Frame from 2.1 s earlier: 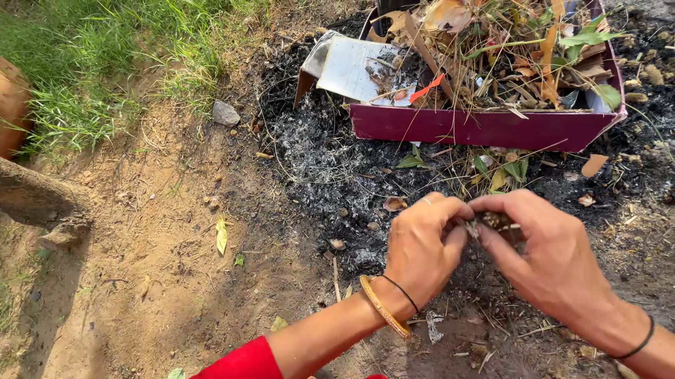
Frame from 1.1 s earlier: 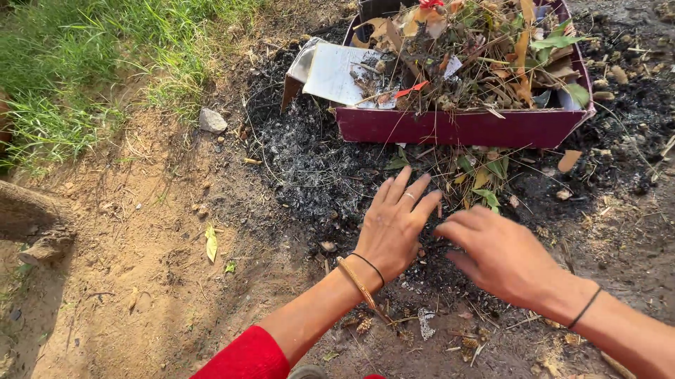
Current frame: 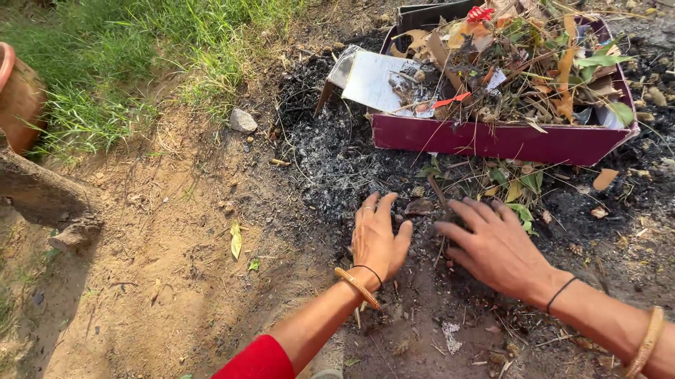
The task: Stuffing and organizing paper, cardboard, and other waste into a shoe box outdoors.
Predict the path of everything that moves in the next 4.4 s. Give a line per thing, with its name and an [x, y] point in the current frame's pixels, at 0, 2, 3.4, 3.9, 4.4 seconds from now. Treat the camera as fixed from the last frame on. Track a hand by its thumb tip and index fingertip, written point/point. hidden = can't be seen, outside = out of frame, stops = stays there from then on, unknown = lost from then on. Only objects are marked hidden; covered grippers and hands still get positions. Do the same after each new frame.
left hand: [405, 224]/[389, 194] [356, 185]/[345, 153] [369, 190]/[361, 156] [388, 175]/[380, 135] [415, 183]/[408, 121]
right hand: [452, 254]/[437, 221] [365, 198]/[357, 158] [382, 207]/[367, 155] [394, 195]/[388, 138] [422, 180]/[423, 120]

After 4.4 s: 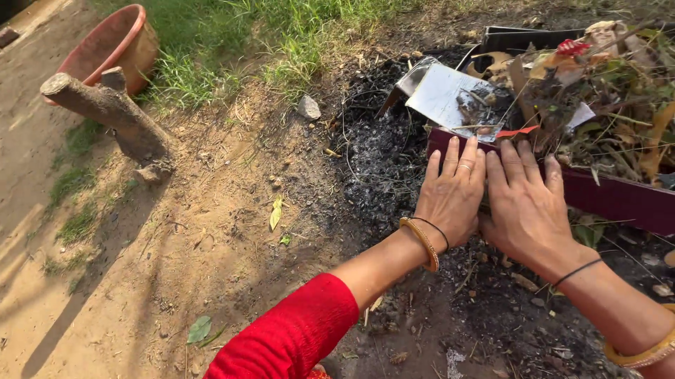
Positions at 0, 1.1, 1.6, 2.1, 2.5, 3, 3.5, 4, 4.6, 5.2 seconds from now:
maroon shoe box: [564, 147] [568, 107] [558, 96] [552, 108] [538, 116] [524, 111] [494, 100] [492, 126] [469, 110] [469, 110]
bunch of dry leaves and grass: [612, 111] [612, 111] [612, 111] [558, 103] [575, 105] [559, 101] [516, 78] [537, 96] [624, 68] [674, 54]
crumpled brown paper: [612, 44] [612, 44] [612, 44] [612, 44] [612, 44] [612, 44] [612, 44] [566, 41] [587, 40] [562, 41]
narrow cardboard strip: hidden hidden hidden hidden hidden hidden hidden hidden [504, 30] [531, 16]
left hand: [470, 211]/[478, 150] [477, 122]/[502, 107] [486, 141]/[499, 116] [470, 107]/[453, 87] [474, 118]/[424, 118] [464, 103]/[453, 115] [465, 88]/[401, 93] [479, 127]/[444, 97] [527, 126]/[502, 80] [621, 113]/[623, 28]
right hand: [479, 210]/[494, 152] [541, 152]/[540, 122] [521, 165]/[535, 128] [529, 137]/[563, 90] [543, 144]/[583, 99] [565, 127]/[585, 76] [498, 125]/[522, 77] [496, 130]/[498, 54] [562, 103]/[586, 56] [635, 69]/[653, 41]

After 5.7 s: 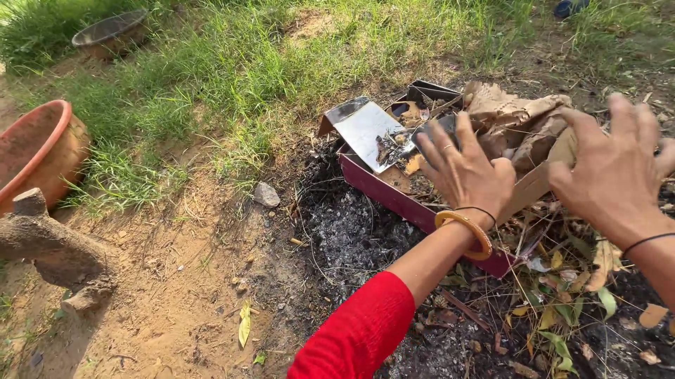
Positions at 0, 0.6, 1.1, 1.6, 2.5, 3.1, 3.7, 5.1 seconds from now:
silver and yellow card: [373, 136] [373, 136] [392, 122] [387, 119] [449, 134] stops
crumpled brown paper: [517, 121] [517, 121] [517, 121] [612, 89] outside stops
flat dark gray strip: [438, 132] [453, 137] [464, 131] [575, 72] hidden hidden hidden hidden
brown cardboard with holes: hidden hidden [406, 157] [454, 130] [502, 120] [554, 97] [584, 99] [619, 92]
long crumpled white paper: hidden hidden hidden hidden hidden [436, 127] [452, 138] [460, 173]
yellow foil snack wrapper: hidden hidden hidden hidden [492, 211] [492, 211] [492, 211] [575, 166]
left hand: [505, 159]/[477, 112] [478, 180]/[449, 146] [439, 153]/[400, 117] [514, 153]/[544, 105] [460, 173]/[434, 133] [531, 189]/[564, 159] [480, 186]/[450, 140] [538, 228]/[542, 172]
right hand: [565, 167]/[574, 109] [484, 189]/[482, 166] [473, 200]/[489, 172] [542, 136]/[570, 130] [549, 172]/[551, 127] [574, 176]/[663, 126] [525, 176]/[526, 141] [559, 190]/[559, 160]

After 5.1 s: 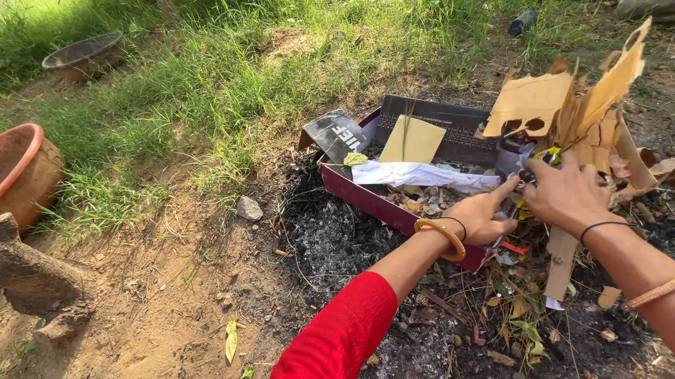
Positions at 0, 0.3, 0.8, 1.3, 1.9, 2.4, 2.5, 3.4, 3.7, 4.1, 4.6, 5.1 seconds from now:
brown cardboard with holes: [570, 100] [594, 102] stops
long crumpled white paper: [422, 176] [422, 176] [422, 176] [422, 176] [422, 176] [422, 176] [422, 176] [417, 171] [453, 172] [586, 122] [565, 177] [588, 197]
yellow foil snack wrapper: [540, 168] [537, 149] hidden hidden hidden hidden hidden hidden hidden [608, 200] [614, 217] [568, 270]
left hand: [511, 229]/[511, 175] [470, 194]/[465, 152] [440, 211]/[435, 199] [439, 223]/[442, 205] [455, 210]/[460, 198] [525, 205]/[510, 165] [508, 200]/[497, 167] [460, 168]/[464, 163] [467, 170]/[467, 133] [505, 192]/[503, 143] [519, 222]/[496, 211] [489, 244]/[492, 217]
right hand: [528, 192]/[526, 164] [484, 198]/[485, 171] [471, 238]/[459, 201] [459, 236]/[452, 213] [491, 214]/[468, 196] [538, 194]/[561, 131] [516, 191]/[538, 128] [486, 200]/[483, 173] [506, 150]/[505, 137] [587, 140]/[623, 130] [608, 144]/[649, 130] [573, 195]/[609, 173]

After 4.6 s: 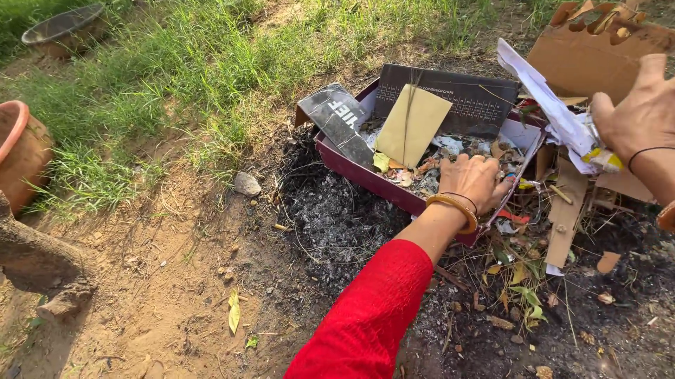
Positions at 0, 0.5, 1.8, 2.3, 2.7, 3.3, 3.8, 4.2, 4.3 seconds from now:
black cardboard with white lettering: [337, 120] [337, 120] [359, 105] [434, 106] [449, 99] [579, 53] [543, 81] stops
long crumpled white paper: [551, 105] [571, 120] stops
yellow foil snack wrapper: [601, 156] [530, 236] stops
white square sheet: hidden hidden hidden [476, 187] [476, 187] [476, 187] [476, 187] [472, 168] [474, 154]
left hand: [512, 185]/[490, 174] [482, 208]/[486, 182] [477, 137]/[459, 104] [458, 119]/[451, 122] [489, 121]/[477, 103] [479, 175]/[443, 127] [482, 212]/[447, 163] [462, 192]/[461, 150] [467, 178]/[463, 140]
right hand: [603, 104]/[645, 87] [567, 158]/[603, 135] [473, 160]/[479, 139] [487, 108]/[499, 102] [484, 127]/[480, 86] [618, 92]/[601, 70] [542, 141]/[538, 109] [467, 194]/[466, 148] [471, 186]/[469, 150]

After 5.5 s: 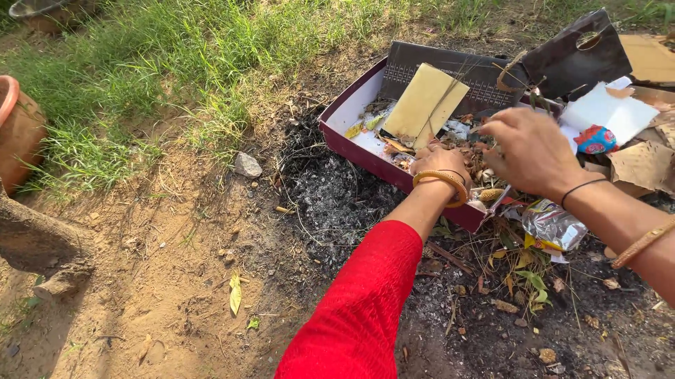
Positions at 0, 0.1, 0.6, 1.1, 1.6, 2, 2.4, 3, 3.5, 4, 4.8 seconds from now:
left hand: [465, 191]/[454, 161] [461, 176]/[453, 156] [462, 168]/[464, 143] [466, 173]/[465, 156] [463, 176]/[464, 168] [468, 199]/[461, 172] [461, 169]/[462, 169] [458, 184]/[450, 158] [456, 180]/[455, 169] [458, 174]/[458, 167] [455, 178]/[460, 170]
right hand: [486, 162]/[487, 129] [475, 187]/[470, 143] [480, 175]/[474, 154] [487, 163]/[478, 153] [557, 101]/[548, 93] [477, 167]/[476, 156] [479, 186]/[484, 164] [482, 184]/[479, 166] [479, 180]/[467, 155] [484, 149]/[485, 140] [485, 177]/[480, 135]

